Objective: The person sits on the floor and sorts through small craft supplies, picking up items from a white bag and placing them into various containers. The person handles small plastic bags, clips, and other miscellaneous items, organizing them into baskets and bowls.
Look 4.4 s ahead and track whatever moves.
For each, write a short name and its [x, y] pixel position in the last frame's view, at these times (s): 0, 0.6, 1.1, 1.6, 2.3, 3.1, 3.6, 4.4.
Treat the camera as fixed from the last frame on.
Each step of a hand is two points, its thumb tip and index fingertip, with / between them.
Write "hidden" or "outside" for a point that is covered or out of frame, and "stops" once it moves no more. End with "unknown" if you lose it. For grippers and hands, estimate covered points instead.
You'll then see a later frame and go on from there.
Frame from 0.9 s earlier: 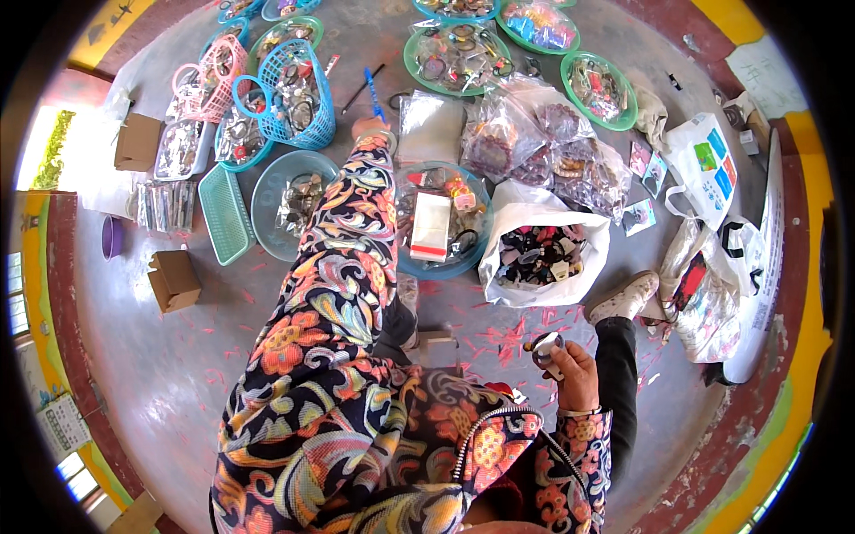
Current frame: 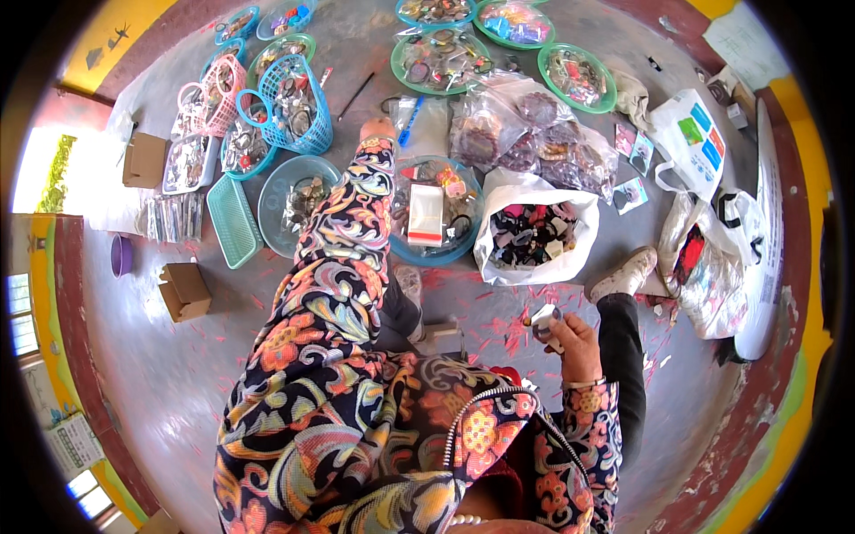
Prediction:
gray hair tie with tag: [544, 324] [560, 311] [533, 333] [520, 338] [518, 347] [533, 325] [540, 326] [528, 300]
pink hair tie with yellow-labeled tag: [549, 318] [571, 316] hidden hidden [542, 345] [543, 331] [551, 331] [556, 308]
left hand: [389, 122]/[386, 123] [532, 317]/[536, 298] [533, 344]/[554, 320] [510, 360]/[535, 325] [502, 367]/[525, 332] [527, 341]/[531, 332] [532, 342]/[548, 333] [525, 312]/[531, 292]
right hand: [556, 321]/[547, 322] [575, 318]/[565, 314] [539, 337]/[539, 332] [531, 344]/[537, 339] [537, 354]/[535, 346] [549, 322]/[545, 321] [553, 317]/[549, 312] [564, 311]/[558, 308]

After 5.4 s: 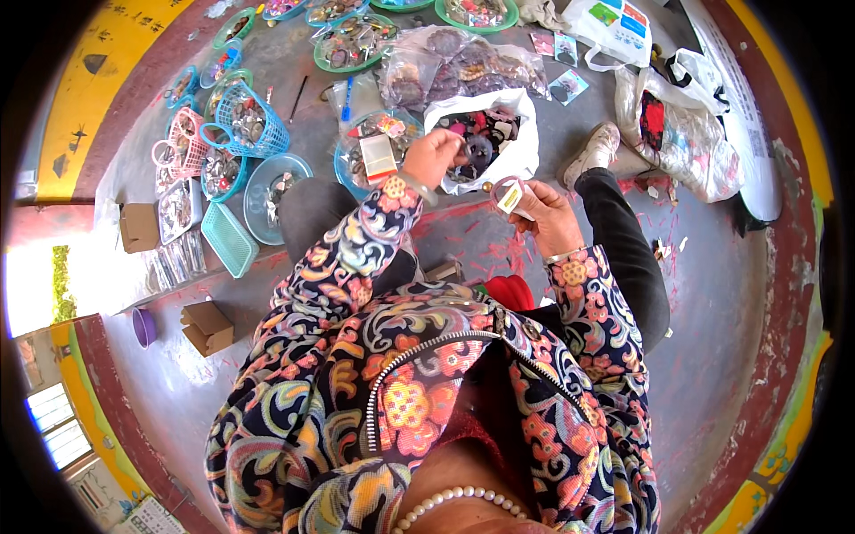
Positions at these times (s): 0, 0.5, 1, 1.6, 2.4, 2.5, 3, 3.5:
pink hair tie with yellow-labeled tag: [508, 195] [519, 198] [513, 196] [516, 214] [511, 212] [512, 213] [518, 206] [515, 206]
pink hair tie with white tag: hidden hidden hidden [503, 222] [484, 228] [482, 228] [485, 220] [484, 211]
left hand: [459, 141]/[465, 141] [460, 128]/[468, 128] [465, 119]/[464, 125] [513, 207]/[515, 202] [482, 222]/[482, 211] [483, 222]/[481, 212] [480, 243]/[491, 209] [470, 215]/[477, 198]
right hand: [523, 190]/[514, 190] [529, 196]/[518, 193] [522, 194]/[515, 195] [509, 209]/[506, 214] [499, 219]/[497, 216] [499, 219]/[498, 217] [506, 213]/[501, 215] [513, 200]/[505, 205]

